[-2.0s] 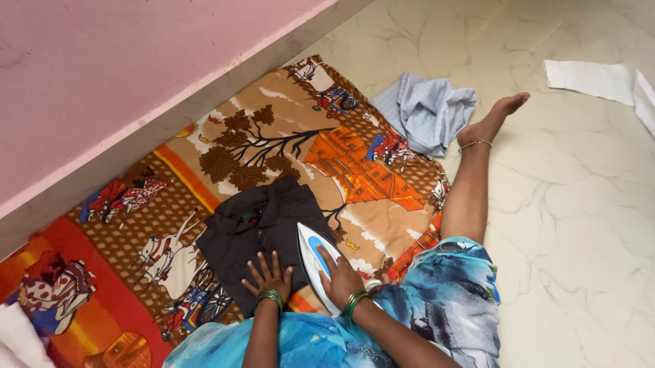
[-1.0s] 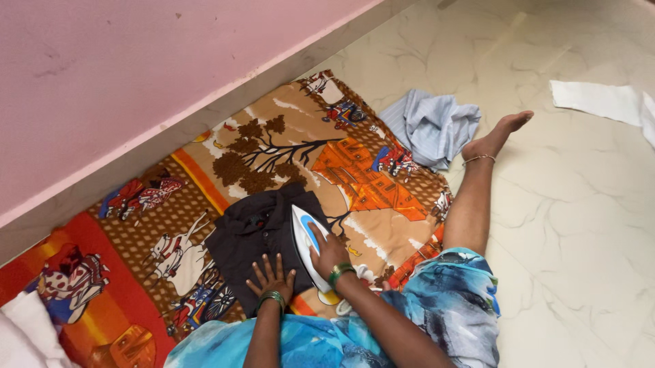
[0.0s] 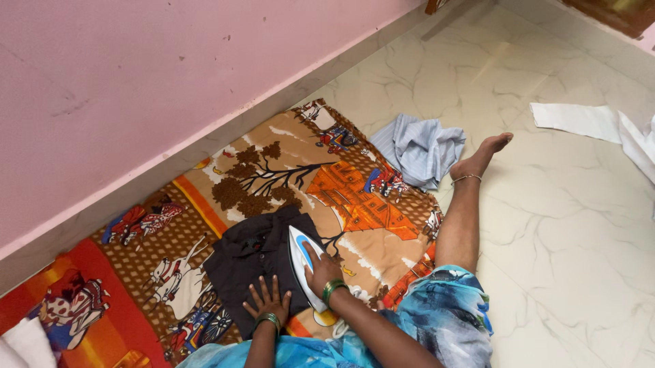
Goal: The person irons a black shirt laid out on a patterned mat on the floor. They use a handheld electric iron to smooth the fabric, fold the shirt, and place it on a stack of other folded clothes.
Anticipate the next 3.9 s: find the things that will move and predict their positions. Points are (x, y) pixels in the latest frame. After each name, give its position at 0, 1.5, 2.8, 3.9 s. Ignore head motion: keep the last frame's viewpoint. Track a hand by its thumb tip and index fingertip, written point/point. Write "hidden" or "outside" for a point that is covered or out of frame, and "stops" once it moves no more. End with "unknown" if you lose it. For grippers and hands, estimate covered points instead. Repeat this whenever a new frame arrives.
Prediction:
white and blue electric iron: (308, 266) (295, 212) (286, 293) (286, 305)
left hand: (290, 291)/(274, 273) (292, 297)/(272, 280) (271, 328)/(251, 317) (261, 327)/(249, 314)
right hand: (307, 269)/(305, 241) (288, 208)/(294, 182) (289, 307)/(281, 281) (296, 316)/(271, 315)

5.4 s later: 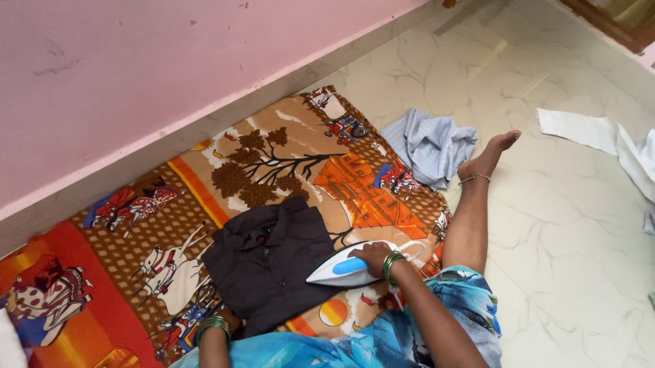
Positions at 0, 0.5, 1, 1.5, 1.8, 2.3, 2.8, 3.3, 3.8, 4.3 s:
white and blue electric iron: (354, 267) (282, 299) (344, 277) (319, 279) (300, 284) (240, 281) (313, 304) (250, 265) (309, 298) (267, 248)
right hand: (372, 269)/(349, 258) (294, 308)/(270, 304) (362, 281)/(339, 270) (337, 283)/(319, 265) (312, 295)/(296, 273) (248, 287)/(221, 272) (323, 318)/(309, 287) (255, 274)/(234, 250) (314, 312)/(304, 282) (269, 255)/(256, 227)

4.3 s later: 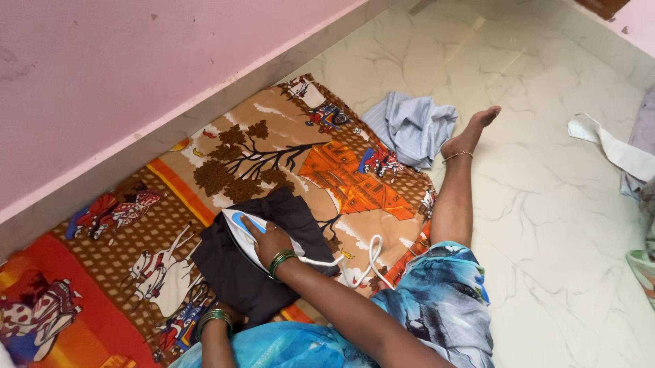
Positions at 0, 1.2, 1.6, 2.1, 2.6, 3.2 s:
white and blue electric iron: (257, 237) (301, 270) (295, 256) (293, 255) (309, 251) (275, 207)
left hand: (248, 320)/(228, 300) (252, 322)/(230, 302) (250, 322)/(226, 303) (247, 320)/(220, 300) (239, 322)/(217, 312) (232, 320)/(215, 308)
right hand: (260, 244)/(244, 217) (303, 276)/(297, 242) (296, 258)/(290, 228) (299, 258)/(290, 228) (312, 258)/(313, 226) (272, 206)/(274, 179)

